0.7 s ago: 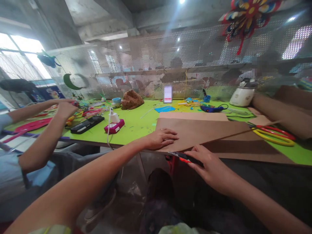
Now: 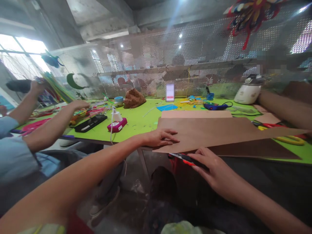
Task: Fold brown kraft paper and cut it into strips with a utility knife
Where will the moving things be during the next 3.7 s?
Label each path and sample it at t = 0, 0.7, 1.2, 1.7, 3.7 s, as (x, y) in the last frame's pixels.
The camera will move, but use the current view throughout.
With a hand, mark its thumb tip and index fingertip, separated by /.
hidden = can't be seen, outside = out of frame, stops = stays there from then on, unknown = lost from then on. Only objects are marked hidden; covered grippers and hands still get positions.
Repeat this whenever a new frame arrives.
orange utility knife: (185, 160) (169, 159) (221, 132) (201, 118) (206, 117)
brown kraft paper sheet: (205, 132) (206, 130) (205, 136) (195, 134) (202, 134)
left hand: (172, 144)/(179, 143) (172, 144)/(179, 142) (173, 143)/(180, 140) (184, 145)/(180, 135) (178, 136)/(180, 134)
right hand: (194, 166)/(185, 160) (177, 166)/(168, 160) (233, 142)/(218, 133) (211, 121)/(208, 118) unknown

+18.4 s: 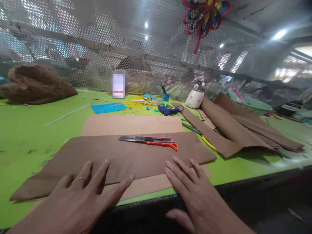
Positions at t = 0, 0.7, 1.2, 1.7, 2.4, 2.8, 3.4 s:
brown kraft paper sheet: (132, 159) (129, 158) (133, 162) (143, 169) (141, 167) (142, 163) (136, 159)
right hand: (170, 210)/(166, 173) (204, 188)/(210, 163) (144, 226)/(146, 180) (145, 217)/(143, 184) (145, 226)/(144, 188) (150, 220)/(145, 187) (171, 153)/(168, 140)

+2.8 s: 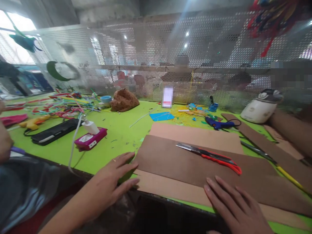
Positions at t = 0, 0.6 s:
brown kraft paper sheet: (202, 169) (194, 164)
left hand: (136, 180)/(139, 164) (149, 160)/(150, 145)
right hand: (210, 225)/(204, 192) (233, 169)/(226, 154)

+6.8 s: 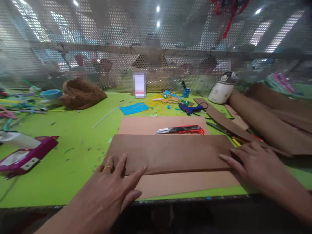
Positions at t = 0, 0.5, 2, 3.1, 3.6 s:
brown kraft paper sheet: (171, 153) (174, 152) (171, 152) (177, 157) (166, 155)
left hand: (134, 186)/(146, 167) (139, 204)/(145, 166) (132, 193)/(142, 165) (130, 218)/(114, 178) (121, 197)/(113, 174)

